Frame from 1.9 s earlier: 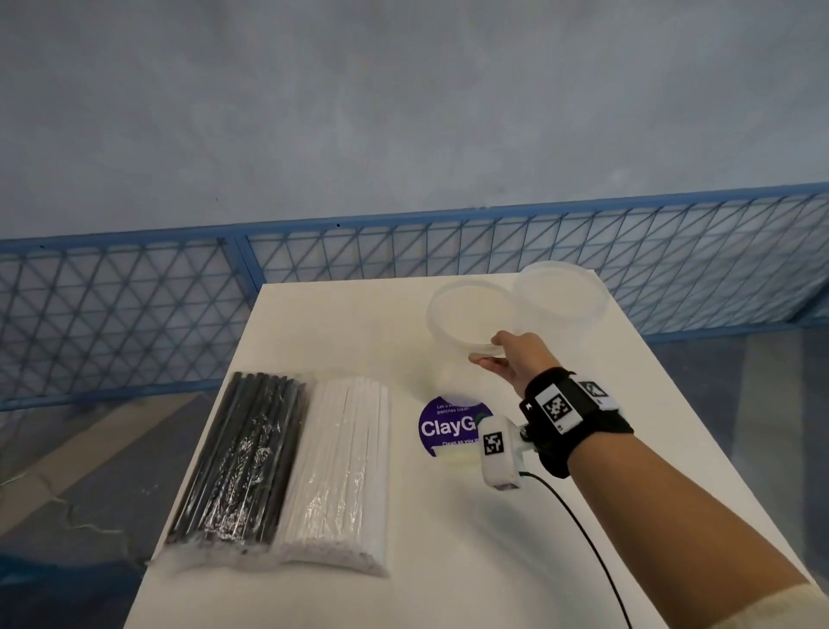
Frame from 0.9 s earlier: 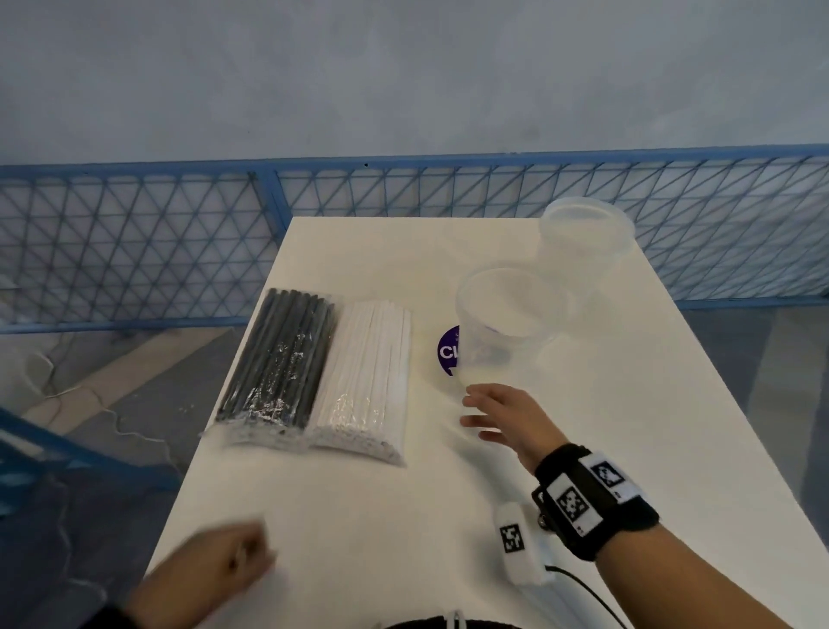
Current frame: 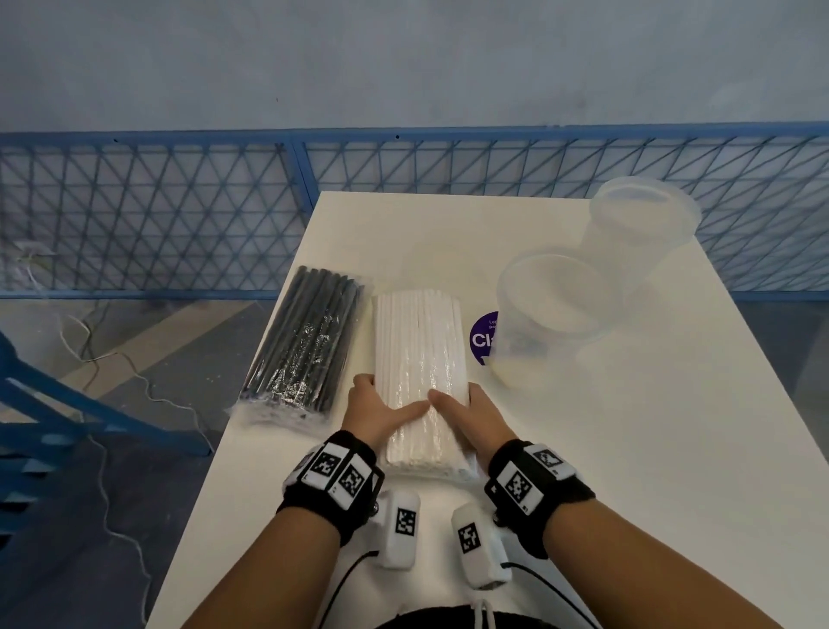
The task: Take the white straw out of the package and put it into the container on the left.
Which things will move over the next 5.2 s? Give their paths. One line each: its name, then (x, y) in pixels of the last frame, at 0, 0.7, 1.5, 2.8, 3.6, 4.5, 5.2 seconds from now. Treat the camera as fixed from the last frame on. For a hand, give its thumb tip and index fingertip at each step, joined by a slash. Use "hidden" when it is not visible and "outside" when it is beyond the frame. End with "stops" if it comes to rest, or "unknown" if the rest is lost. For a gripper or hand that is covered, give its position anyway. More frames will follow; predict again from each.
clear package of white straws: (422, 380) (465, 399) (475, 425) (453, 421) (459, 426) (455, 389) (460, 389)
left hand: (427, 401)/(375, 375) (486, 461)/(457, 379) (489, 406)/(455, 366) (466, 392)/(437, 353) (469, 402)/(436, 355) (470, 381)/(436, 352) (493, 422)/(467, 342)
right hand: (425, 390)/(438, 393) (477, 394)/(476, 358) (531, 366)/(565, 343) (498, 350)/(497, 349) (530, 254)/(528, 270) (488, 316)/(483, 323) (461, 362)/(449, 318)

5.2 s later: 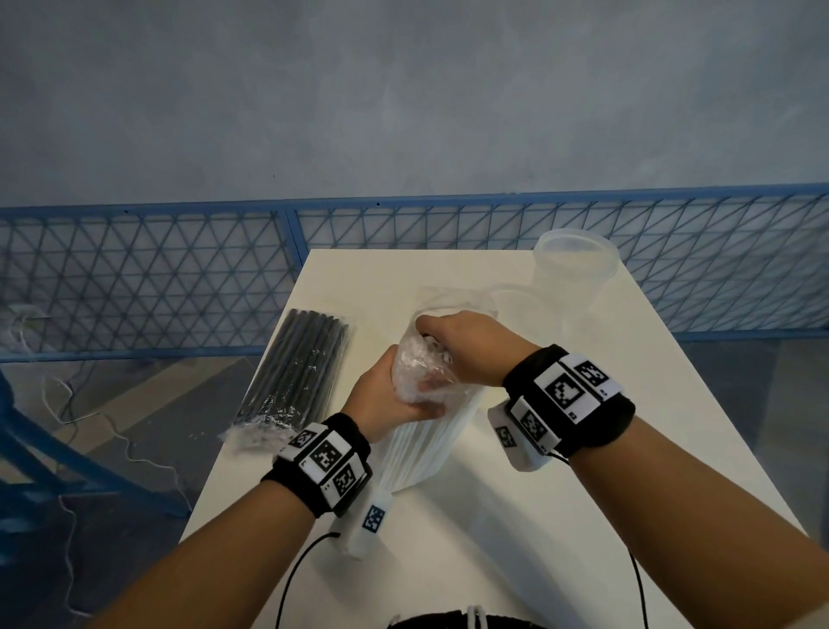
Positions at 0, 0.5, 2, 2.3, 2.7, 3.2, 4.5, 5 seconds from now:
clear package of white straws: (427, 396) (428, 395) (424, 403) (418, 394) (426, 389) (426, 380) (418, 380) (418, 385)
bunch of white wrapped straws: hidden (428, 352) (433, 339) (435, 313) (454, 280) (519, 241) (537, 308) (556, 310)
left hand: (452, 415)/(430, 354) (444, 395)/(434, 368) (451, 394)/(433, 356) (448, 389)/(430, 362) (434, 378)/(427, 357) (428, 366)/(423, 349) (412, 369)/(409, 354) (427, 389)/(400, 352)
right hand: (424, 367)/(415, 334) (428, 337)/(419, 309) (403, 332)/(426, 312) (410, 290)/(422, 277) (412, 285)/(429, 270) (467, 238)/(464, 254) (518, 253)/(538, 245) (432, 326)/(444, 299)

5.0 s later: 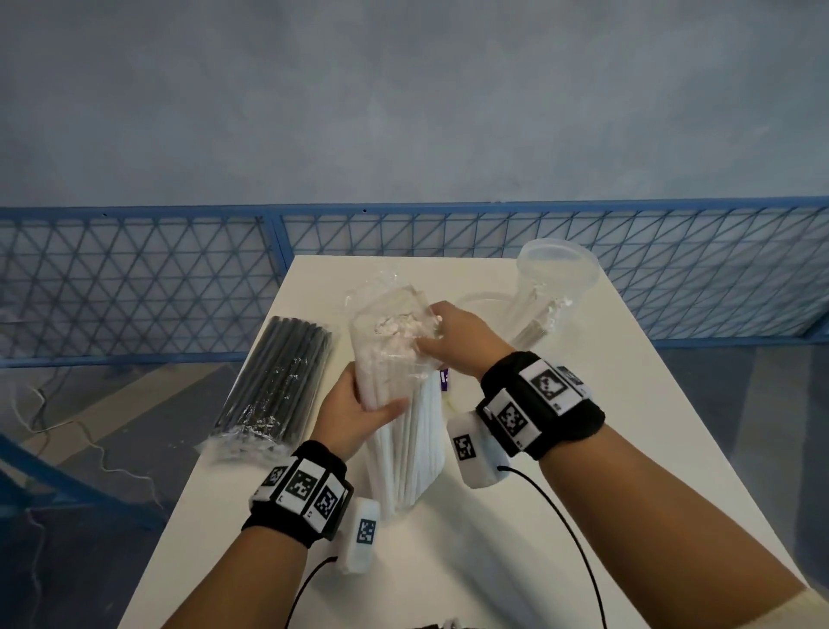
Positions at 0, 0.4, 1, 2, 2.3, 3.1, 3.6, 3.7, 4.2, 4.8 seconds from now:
bunch of white wrapped straws: hidden hidden hidden (426, 360) (439, 328) (469, 293) (444, 308) (453, 297) (521, 249) (539, 270)
left hand: (408, 399)/(382, 362) (417, 398)/(381, 350) (414, 393)/(374, 333) (426, 391)/(383, 337) (432, 389)/(386, 338) (426, 392)/(387, 344) (425, 387)/(387, 341) (424, 388)/(384, 343) (419, 384)/(378, 342) (415, 383)/(378, 338)
right hand: (413, 336)/(426, 309) (419, 340)/(418, 320) (413, 352)/(418, 310) (396, 345)/(406, 322) (417, 288)/(425, 265) (447, 260)/(452, 250) (406, 302)/(412, 293) (415, 284)/(423, 281) (463, 267)/(469, 264) (502, 258)/(506, 263)

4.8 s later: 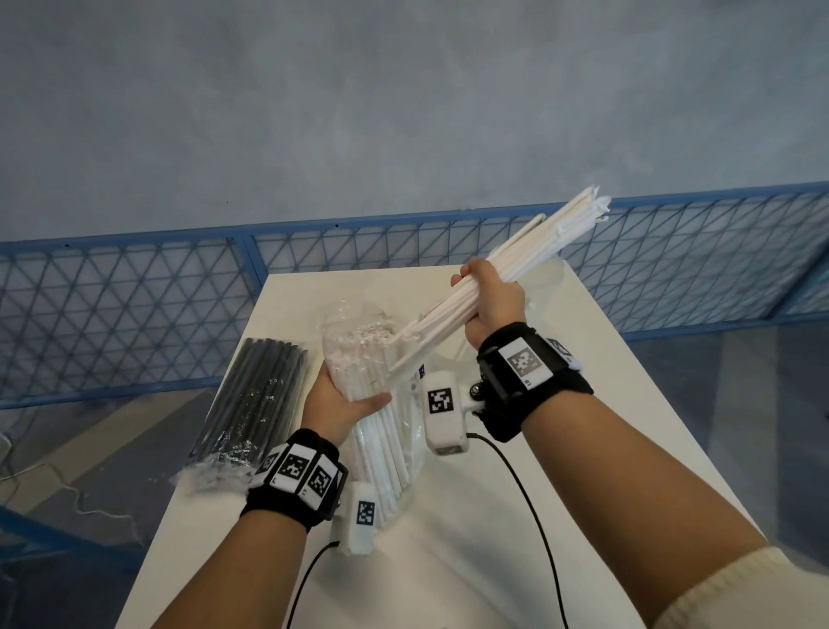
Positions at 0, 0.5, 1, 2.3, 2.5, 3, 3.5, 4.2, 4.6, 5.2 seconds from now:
bunch of white wrapped straws: (500, 275) (592, 219) (476, 317) hidden hidden hidden hidden hidden hidden hidden
bunch of white wrapped straws: hidden hidden hidden hidden hidden (398, 385) (401, 383) (404, 350) (457, 287) (545, 264)
left hand: (389, 395)/(350, 353) (382, 390)/(346, 358) (388, 391)/(352, 350) (397, 400)/(367, 362) (395, 405)/(370, 362) (395, 408)/(370, 360) (396, 406)/(379, 361) (393, 400)/(368, 360) (393, 402)/(368, 371) (376, 390)/(338, 374)
right hand: (465, 266)/(468, 271) (539, 222)/(557, 223) (476, 265)/(495, 255) (391, 355)/(403, 322) (384, 366)/(397, 329) (373, 381)/(388, 344) (373, 367)/(392, 339) (367, 369)/(377, 335) (419, 279)/(429, 280) (533, 237)/(540, 239)

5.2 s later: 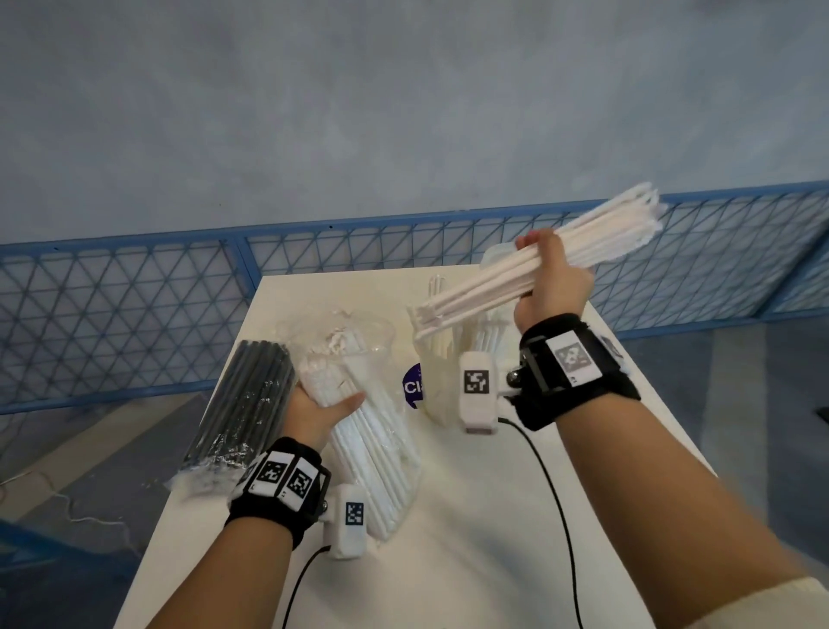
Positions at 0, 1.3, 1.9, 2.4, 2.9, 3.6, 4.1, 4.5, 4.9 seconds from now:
clear package of white straws: (363, 421) (382, 406) (381, 405) (376, 419) stops
bunch of white wrapped straws: (540, 263) (468, 324) hidden hidden hidden hidden hidden hidden hidden
bunch of white wrapped straws: hidden hidden hidden hidden (394, 385) (411, 360) (415, 363) (418, 331) (458, 306)
left hand: (373, 390)/(334, 375) (390, 394)/(363, 363) (392, 396)/(362, 364) (389, 408)/(366, 369) (399, 414)/(385, 361) (398, 407)/(378, 367) (390, 402)/(371, 367) (395, 404)/(374, 369) (385, 400)/(366, 370)
right hand: (527, 236)/(535, 238) (448, 327)/(461, 307) (440, 282)/(436, 275) (384, 370)/(387, 338) (376, 397)/(378, 366) (389, 329)/(390, 321) (382, 361)/(390, 342) (394, 316)/(397, 312) (472, 252)/(476, 257)

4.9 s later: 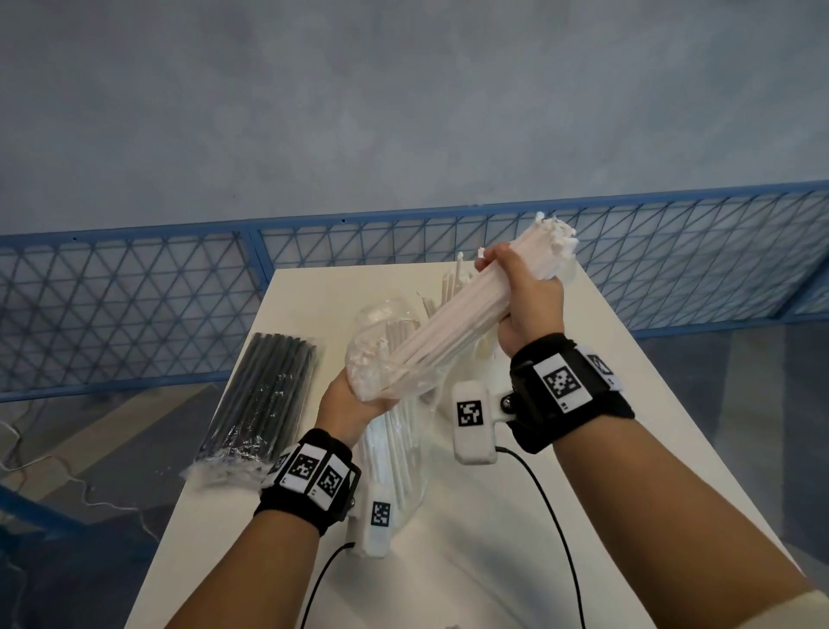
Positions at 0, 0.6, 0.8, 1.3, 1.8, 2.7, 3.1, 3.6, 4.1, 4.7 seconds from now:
clear package of white straws: (389, 419) (381, 417) (391, 416) (400, 413) (400, 410) (392, 415) (389, 419) (398, 429) (400, 434) (403, 427)
bunch of white wrapped straws: (477, 303) (559, 259) (517, 280) (482, 328) hidden hidden hidden hidden hidden hidden
bunch of white wrapped straws: hidden hidden hidden hidden hidden hidden hidden (406, 419) (407, 421) (419, 403)
left hand: (400, 397)/(380, 365) (382, 390)/(361, 364) (397, 390)/(379, 363) (415, 391)/(390, 363) (417, 387)/(394, 361) (410, 397)/(385, 364) (411, 403)/(394, 356) (417, 421)/(400, 369) (426, 428)/(408, 371) (429, 424)/(416, 392)
right hand: (492, 248)/(496, 253) (568, 208)/(583, 208) (504, 235)/(518, 229) (461, 289)/(462, 272) (471, 323)/(487, 289) (421, 340)/(419, 325) (388, 392)/(389, 355) (378, 405)/(385, 383) (367, 412)/(381, 388) (395, 383)/(401, 361)

